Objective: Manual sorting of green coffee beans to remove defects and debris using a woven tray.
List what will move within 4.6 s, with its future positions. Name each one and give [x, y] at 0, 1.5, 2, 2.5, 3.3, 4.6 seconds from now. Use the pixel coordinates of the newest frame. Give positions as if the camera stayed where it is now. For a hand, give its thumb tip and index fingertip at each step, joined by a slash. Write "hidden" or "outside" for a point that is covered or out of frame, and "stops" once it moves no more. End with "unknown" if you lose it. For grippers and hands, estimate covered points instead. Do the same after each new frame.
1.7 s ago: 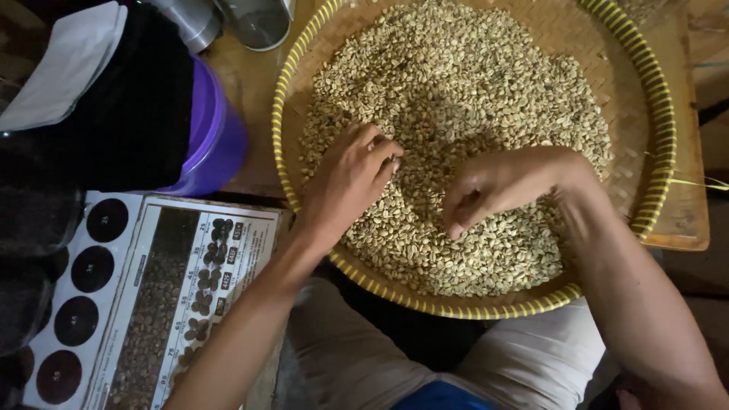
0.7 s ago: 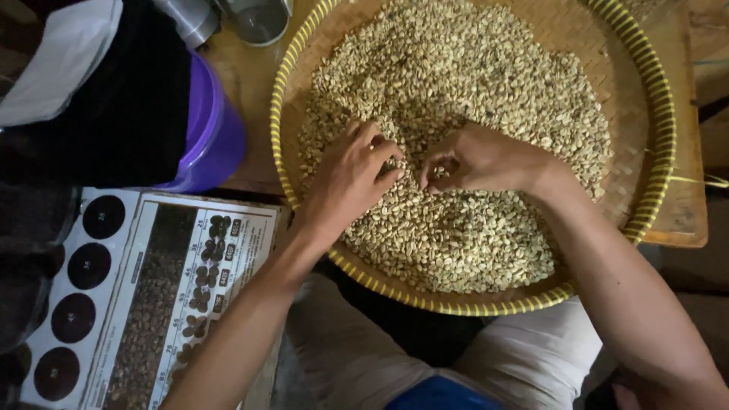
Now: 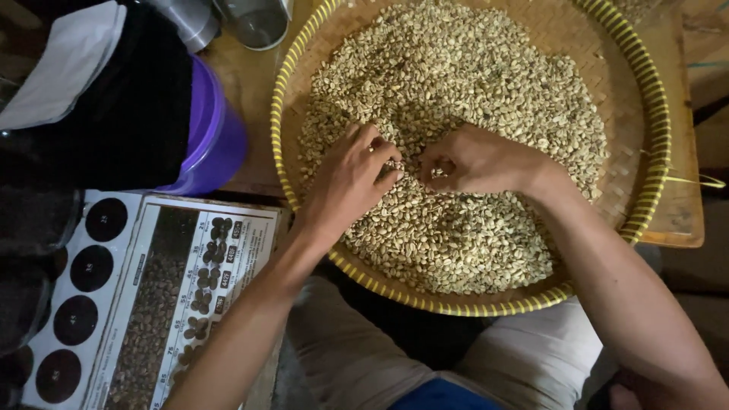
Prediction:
left hand: [392, 172]/[392, 162] [391, 175]/[391, 162] [397, 173]/[398, 161] [406, 179]/[408, 169] [397, 169]/[401, 162] [412, 184]/[404, 169]
right hand: [434, 188]/[426, 176] [430, 186]/[424, 171] [444, 152]/[435, 143] [436, 167]/[443, 184] [443, 158]/[427, 146] [431, 154]/[420, 133]

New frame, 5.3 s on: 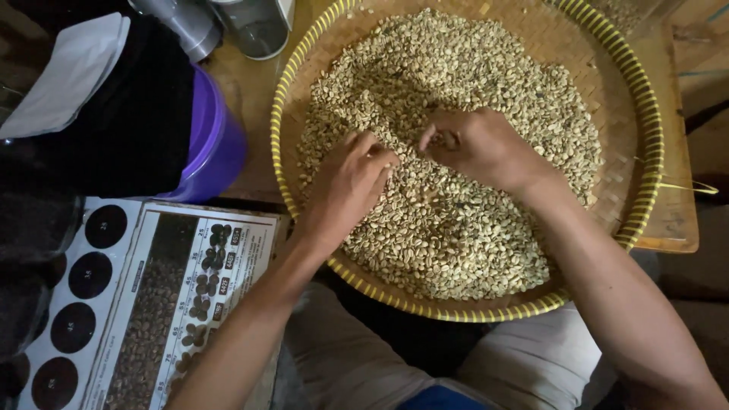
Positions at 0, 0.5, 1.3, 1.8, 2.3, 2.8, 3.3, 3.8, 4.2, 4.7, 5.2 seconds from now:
left hand: [382, 170]/[388, 165] [388, 175]/[394, 171] [388, 174]/[390, 172] [390, 174]/[392, 170] [384, 172]/[392, 171] [371, 168]/[388, 162] [385, 175]/[397, 164] [392, 183]/[406, 179] [391, 179]/[403, 177] [391, 181]/[399, 175] [377, 167]/[390, 160]
right hand: [433, 147]/[420, 133] [441, 164]/[422, 145] [419, 188]/[405, 176] [430, 174]/[414, 181] [440, 178]/[428, 184] [432, 176]/[414, 175] [437, 151]/[420, 143] [439, 174]/[421, 158] [431, 200]/[419, 178] [429, 190]/[418, 171] [456, 159]/[441, 157]

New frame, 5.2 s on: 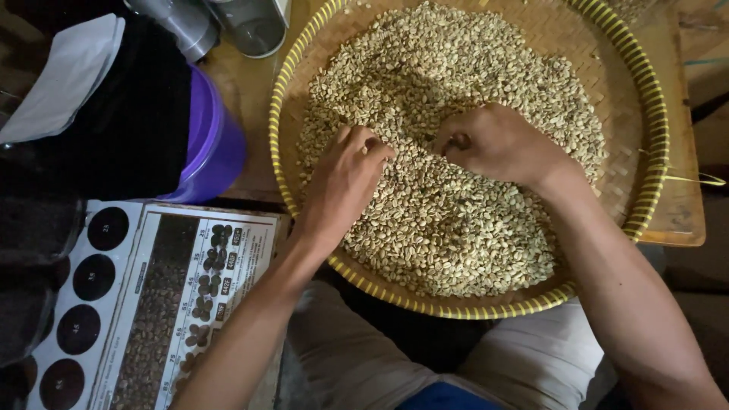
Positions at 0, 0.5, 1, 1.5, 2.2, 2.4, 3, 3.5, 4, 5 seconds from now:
left hand: [377, 162]/[390, 155] [380, 166]/[393, 160] [381, 167]/[392, 159] [381, 166]/[390, 157] [380, 166]/[389, 161] [384, 183]/[394, 188] [373, 167]/[390, 161] [379, 168]/[388, 165] [382, 168]/[388, 166] [386, 168]/[388, 163]
right hand: [457, 153]/[442, 151] [441, 173]/[426, 157] [445, 178]/[427, 158] [440, 170]/[428, 176] [439, 166]/[426, 171] [438, 156]/[425, 161] [445, 151]/[426, 149] [439, 176]/[421, 174] [425, 191]/[406, 169] [424, 177]/[406, 161]

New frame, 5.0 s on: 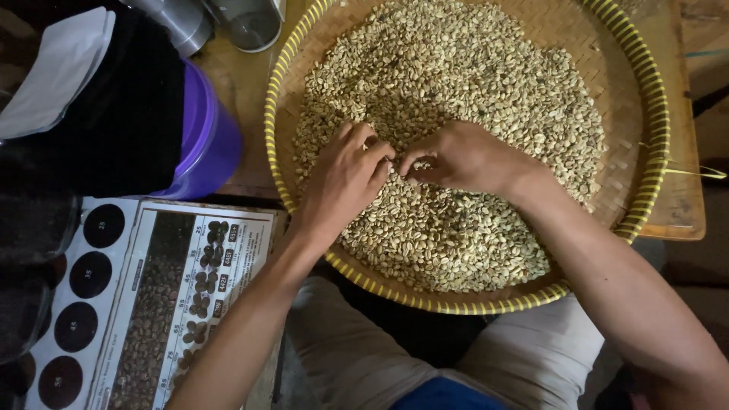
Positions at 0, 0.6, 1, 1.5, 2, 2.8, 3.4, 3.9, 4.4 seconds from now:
left hand: [383, 164]/[385, 159] [383, 162]/[383, 154] [384, 164]/[388, 160] [404, 193]/[414, 192] [363, 151]/[380, 130] [369, 149]/[375, 136] [417, 208]/[400, 176] [392, 167]/[390, 154] [378, 158]/[384, 155]
right hand: [421, 173]/[403, 156] [416, 177]/[403, 165] [448, 122]/[436, 131] [448, 88]/[446, 109] [430, 136]/[414, 129] [424, 176]/[403, 163] [435, 177]/[417, 156] [430, 189]/[420, 171] [434, 192]/[415, 165]

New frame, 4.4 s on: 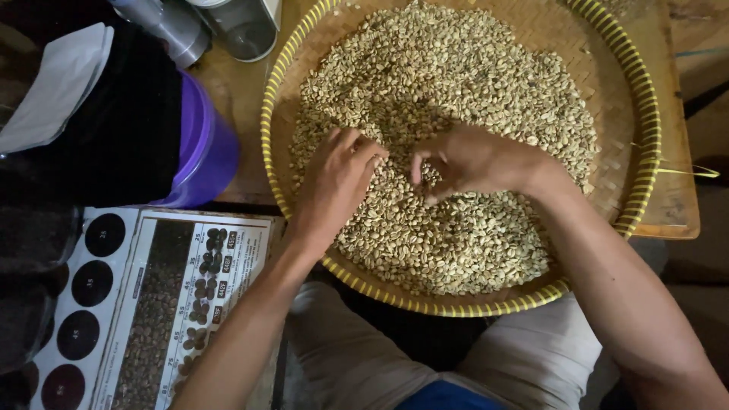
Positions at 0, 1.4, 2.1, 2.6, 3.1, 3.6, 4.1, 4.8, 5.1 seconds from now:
small handful of green coffee beans: hidden hidden hidden hidden hidden [456, 109] [470, 94] hidden hidden
left hand: [373, 161]/[379, 158] [378, 167]/[378, 159] [376, 162]/[374, 153] [375, 161]/[375, 151] [372, 155]/[373, 137] [365, 153]/[357, 123] [367, 150]/[353, 121] [377, 155]/[379, 135] [379, 159]/[381, 144]
right hand: [429, 194]/[410, 168] [420, 138]/[412, 123] [415, 200]/[394, 185] [412, 205]/[392, 188] [426, 134]/[414, 139] [456, 79]/[435, 88] [489, 48]/[467, 45] [469, 81]/[441, 78] [414, 153]/[401, 139]

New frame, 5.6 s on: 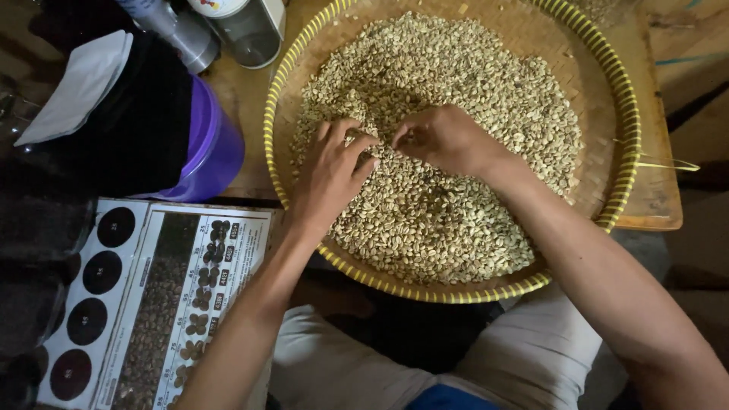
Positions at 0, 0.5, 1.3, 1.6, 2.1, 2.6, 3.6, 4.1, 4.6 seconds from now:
left hand: [373, 159]/[375, 145] [375, 160]/[375, 146] [377, 160]/[377, 143] [375, 162]/[375, 140] [384, 173]/[392, 150] [366, 165]/[381, 154] [370, 167]/[379, 160] [376, 169]/[387, 162] [381, 168]/[392, 159]
right hand: [406, 150]/[398, 139] [411, 164]/[395, 148] [418, 125]/[407, 127] [433, 78]/[444, 107] [429, 89]/[425, 113] [428, 138]/[418, 140] [402, 186]/[390, 169] [422, 131]/[407, 138] [433, 109]/[421, 125]

